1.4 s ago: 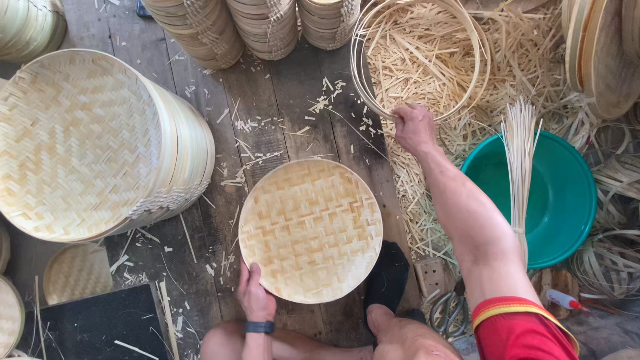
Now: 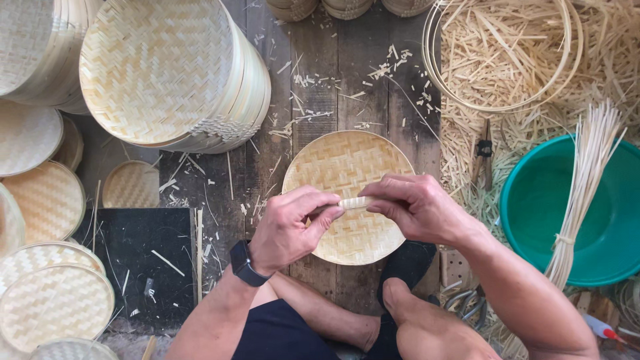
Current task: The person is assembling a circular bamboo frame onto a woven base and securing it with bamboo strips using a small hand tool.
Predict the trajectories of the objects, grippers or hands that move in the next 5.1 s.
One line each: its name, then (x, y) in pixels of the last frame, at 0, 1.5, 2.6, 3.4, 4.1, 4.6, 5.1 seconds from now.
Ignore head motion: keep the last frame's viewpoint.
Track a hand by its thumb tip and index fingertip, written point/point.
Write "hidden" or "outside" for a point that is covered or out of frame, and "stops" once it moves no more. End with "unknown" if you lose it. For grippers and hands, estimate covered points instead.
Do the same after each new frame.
thin bamboo hoop: (353, 203) (344, 212) (343, 210) (344, 202) stops
wooden clamp with black band: (484, 149) (484, 149) (484, 149) (484, 149) (484, 149) (472, 149) (439, 149)
left hand: (338, 216)/(335, 203) (343, 238)/(343, 230) (343, 229)/(341, 221) (323, 144)/(320, 137) (327, 141)/(324, 136) (328, 139)/(327, 136) (329, 137)/(330, 134)
right hand: (370, 209)/(360, 194) (369, 238)/(352, 219) (365, 233)/(350, 212) (407, 188)/(412, 182) (404, 192)/(407, 190) (461, 170)/(486, 161) (447, 178)/(460, 167)

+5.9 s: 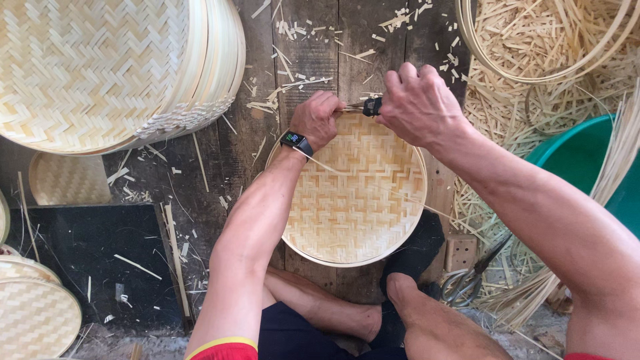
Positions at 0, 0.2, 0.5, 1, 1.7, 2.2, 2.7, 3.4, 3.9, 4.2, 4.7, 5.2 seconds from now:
round woven bamboo base: (350, 186) (349, 178) (353, 179) (369, 177) (364, 154) (364, 146) (361, 142) (360, 158) (357, 176) stops
thin bamboo hoop: (350, 187) (349, 181) (354, 181) (372, 177) (363, 154) (364, 144) (360, 141) (360, 156) (358, 175) stops
wooden clamp with black band: (372, 106) (270, 152) stops
left hand: (334, 109)/(339, 108) (339, 99)/(338, 82) (314, 178)/(303, 155) (311, 244)/(320, 236) (332, 232)/(322, 225) (336, 227)/(326, 224) (333, 227)/(320, 221) (331, 238)/(317, 233) (340, 256)/(323, 245) (341, 259)/(324, 247) stops
right hand: (379, 126)/(411, 100) (386, 145)/(400, 99) (430, 190)/(433, 188) (401, 262)/(399, 238) (389, 235)/(392, 228) (390, 226)/(392, 218) (388, 224)/(389, 204) (397, 237)/(393, 229) (404, 163)/(422, 120) (356, 109)/(379, 96) (312, 123)/(324, 109) (361, 105)/(382, 105)

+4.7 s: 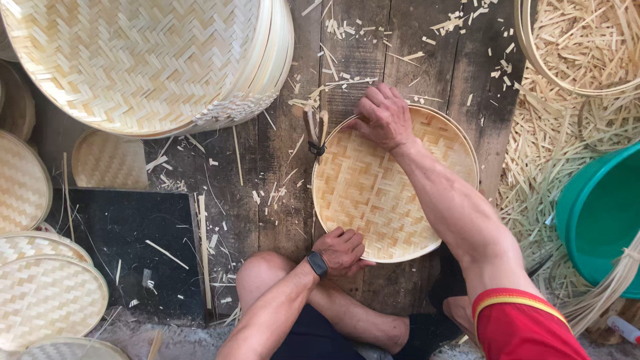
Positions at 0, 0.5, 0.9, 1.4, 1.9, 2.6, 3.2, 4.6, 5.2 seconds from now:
round woven bamboo base: (394, 183) (389, 183) (391, 184) (390, 181) (394, 176) (391, 175) (397, 167) (396, 165) (392, 164)
thin bamboo hoop: (395, 183) (390, 182) (391, 184) (390, 181) (394, 176) (391, 175) (397, 167) (396, 165) (392, 164)
left hand: (372, 262)/(356, 251) (372, 260)/(357, 250) (372, 260)/(356, 249) (373, 261)/(357, 248) (374, 259)/(357, 248) (372, 260)/(349, 247) (362, 246)/(351, 232) (341, 228)/(336, 225) (346, 228)/(341, 226)
right hand: (348, 127)/(362, 113) (397, 111)/(419, 112) (435, 121)/(446, 124) (465, 158)/(479, 160) (416, 239)/(420, 228) (402, 260)/(408, 244) (373, 255)/(379, 251) (375, 250)/(379, 238) (360, 241)/(361, 240)

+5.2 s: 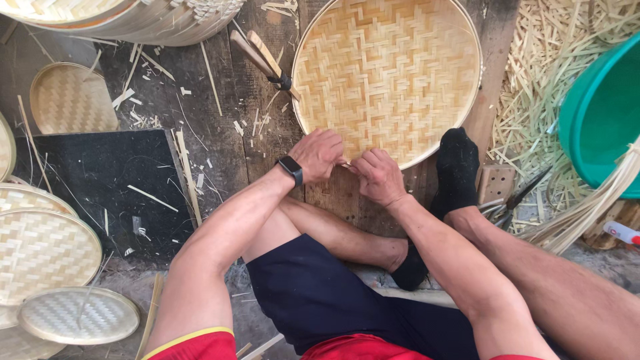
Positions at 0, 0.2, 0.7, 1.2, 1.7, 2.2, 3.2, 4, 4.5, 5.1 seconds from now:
round woven bamboo base: (387, 79) (388, 78) (383, 77) (380, 68) (381, 71) (374, 72) (371, 85) (367, 83) (372, 76) (355, 78)
thin bamboo hoop: (387, 79) (388, 78) (383, 77) (380, 68) (381, 71) (374, 72) (371, 85) (367, 83) (372, 76) (355, 78)
left hand: (340, 158)/(335, 156) (341, 158)/(332, 157) (332, 158)/(322, 151) (340, 158)/(336, 157) (343, 155)/(338, 151) (335, 147)/(323, 135) (325, 148)/(321, 150) (335, 158)/(321, 154) (353, 170)/(345, 167) (360, 169)/(369, 160)
right hand: (355, 168)/(356, 166) (353, 169)/(357, 166) (355, 170)/(360, 169) (358, 166)/(359, 164) (372, 165)/(373, 159) (373, 166)/(382, 154) (367, 174)/(381, 163) (371, 179)/(381, 160) (376, 175)/(390, 168) outside

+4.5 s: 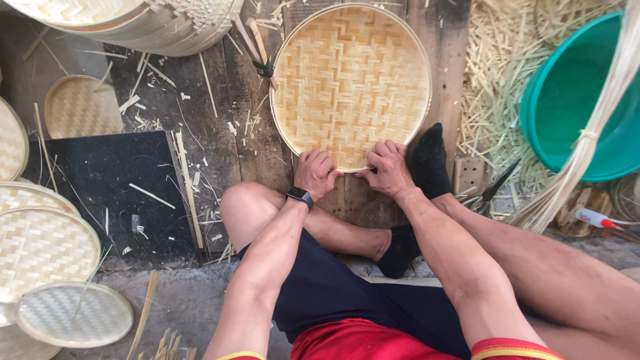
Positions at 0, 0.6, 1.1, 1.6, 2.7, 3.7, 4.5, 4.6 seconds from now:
round woven bamboo base: (350, 88) (335, 92) (332, 78) (333, 83) (332, 79) (314, 79) (338, 107) (339, 109)
thin bamboo hoop: (350, 88) (335, 92) (332, 78) (333, 83) (332, 79) (314, 79) (338, 107) (339, 109)
wooden clamp with black band: (263, 67) (263, 67) (263, 67) (263, 67) (436, 21) (510, 90) stops
left hand: (339, 173)/(332, 171) (346, 174)/(353, 165) (356, 164)/(355, 159) (345, 162)/(344, 160) (370, 151)/(375, 135) (360, 154)/(354, 154) (282, 122)/(248, 114) (281, 131)/(257, 133)
right hand: (360, 176)/(371, 169) (600, 117)/(628, 94) (361, 131)/(370, 128) (359, 126)/(366, 126) (468, 43)/(448, 40) (350, 111)/(374, 111) (404, 113)/(417, 116) (409, 96)/(418, 98)

